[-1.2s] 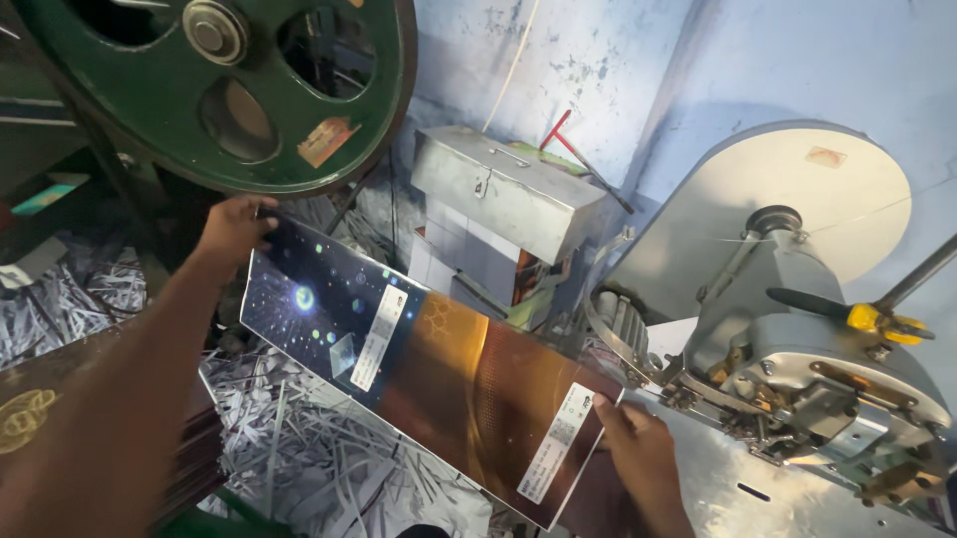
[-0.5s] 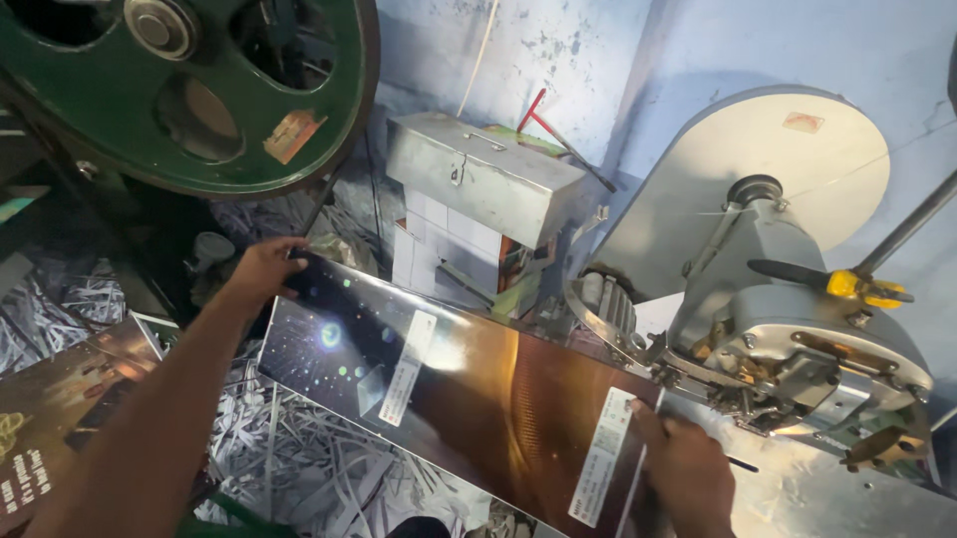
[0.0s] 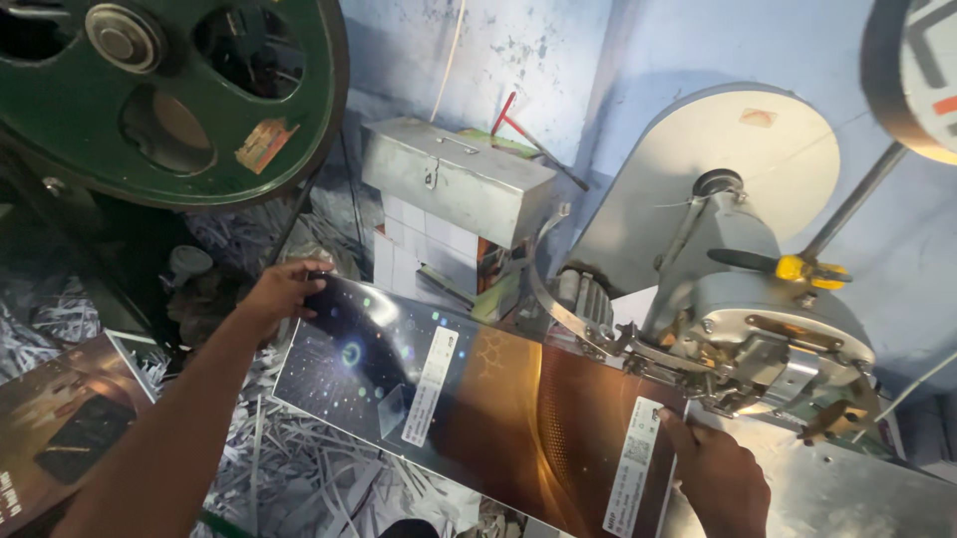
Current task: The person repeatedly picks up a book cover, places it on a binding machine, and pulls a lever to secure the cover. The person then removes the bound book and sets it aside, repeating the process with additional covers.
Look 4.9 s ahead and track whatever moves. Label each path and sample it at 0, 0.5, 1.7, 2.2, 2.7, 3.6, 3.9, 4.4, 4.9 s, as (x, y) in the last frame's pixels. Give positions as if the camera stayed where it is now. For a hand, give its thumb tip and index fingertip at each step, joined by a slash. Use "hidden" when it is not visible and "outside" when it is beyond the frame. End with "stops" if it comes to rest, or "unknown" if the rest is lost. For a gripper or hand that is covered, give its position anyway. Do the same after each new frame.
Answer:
glossy blue and brown printed book cover: (468, 403) (507, 416) (531, 427) (540, 432) (561, 442) (591, 453) (594, 454) (605, 461) (637, 473)
left hand: (323, 284)/(332, 269) (357, 292)/(367, 277) (375, 295)/(383, 282) (384, 304)/(391, 288) (398, 313)/(402, 294) (426, 321)/(428, 301) (430, 322)/(431, 301) (437, 327)/(441, 303) (458, 336)/(461, 311)
right hand: (665, 417)/(673, 445) (716, 433)/(729, 457) (749, 450)/(759, 410) (761, 459)/(770, 419) (785, 464)/(802, 432) (823, 477)/(835, 439) (827, 477)/(839, 440) (801, 452)/(818, 443) (747, 449)/(760, 412)

